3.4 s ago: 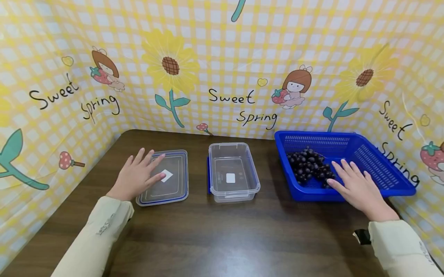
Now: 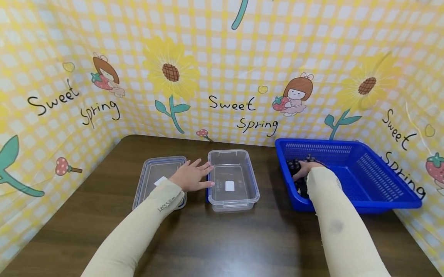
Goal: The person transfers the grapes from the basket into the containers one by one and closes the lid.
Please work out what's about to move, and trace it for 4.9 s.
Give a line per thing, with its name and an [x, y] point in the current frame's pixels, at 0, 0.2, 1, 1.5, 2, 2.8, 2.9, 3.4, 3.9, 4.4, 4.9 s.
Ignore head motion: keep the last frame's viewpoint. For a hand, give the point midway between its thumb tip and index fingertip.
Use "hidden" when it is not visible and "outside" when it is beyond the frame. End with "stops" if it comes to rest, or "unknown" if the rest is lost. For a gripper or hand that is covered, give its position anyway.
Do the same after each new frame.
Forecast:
dark grape bunch: [297, 174] [297, 174] [298, 174] [304, 162] [308, 152] [271, 147] [261, 148] [235, 162] [228, 171] [224, 175] [222, 180]
right hand: [287, 170] [287, 170] [292, 167] [302, 154] [303, 142] [268, 141] [260, 142] [234, 158] [226, 167] [221, 169] [218, 174]

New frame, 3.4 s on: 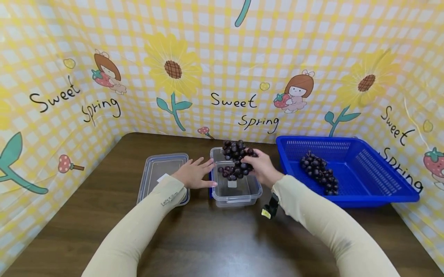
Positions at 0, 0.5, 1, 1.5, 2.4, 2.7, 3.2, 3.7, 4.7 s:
dark grape bunch: [237, 159] [231, 168] [227, 172] [225, 177] stops
right hand: [236, 154] [229, 164] [223, 166] [221, 171] [256, 152] [281, 144] [307, 151] [310, 160] [300, 171]

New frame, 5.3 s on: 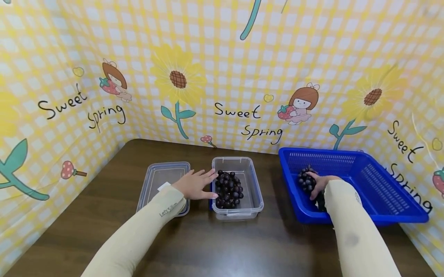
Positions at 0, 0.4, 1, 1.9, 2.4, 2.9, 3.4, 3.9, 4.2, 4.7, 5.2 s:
dark grape bunch: [311, 185] [308, 184] [315, 177] [315, 158] [293, 161] [262, 161] [246, 170] [242, 178] [242, 180] stops
right hand: [301, 184] [299, 184] [305, 172] [306, 151] [285, 153] [254, 154] [239, 163] [235, 171] [234, 173] [237, 174] [243, 176]

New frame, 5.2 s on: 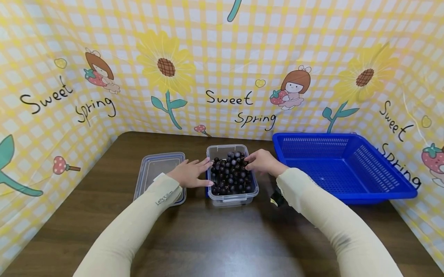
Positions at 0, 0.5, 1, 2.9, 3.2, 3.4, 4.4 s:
clear plastic lid with blue rim: [160, 178] [160, 178] [160, 178] [161, 181] [162, 179] [157, 171] [178, 144]
right hand: [238, 165] [239, 171] [224, 164] [174, 204] unknown

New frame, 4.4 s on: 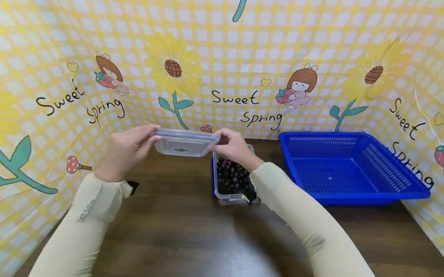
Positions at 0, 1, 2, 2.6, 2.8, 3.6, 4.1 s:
clear plastic lid with blue rim: [185, 143] [213, 140] [231, 147] [232, 152] [233, 156] [236, 163] [235, 164]
left hand: [154, 133] [180, 120] [203, 144] [208, 150] [210, 155] [212, 163] [212, 163]
right hand: [203, 144] [231, 132] [243, 135] [244, 147] [244, 153] [246, 162] [246, 161]

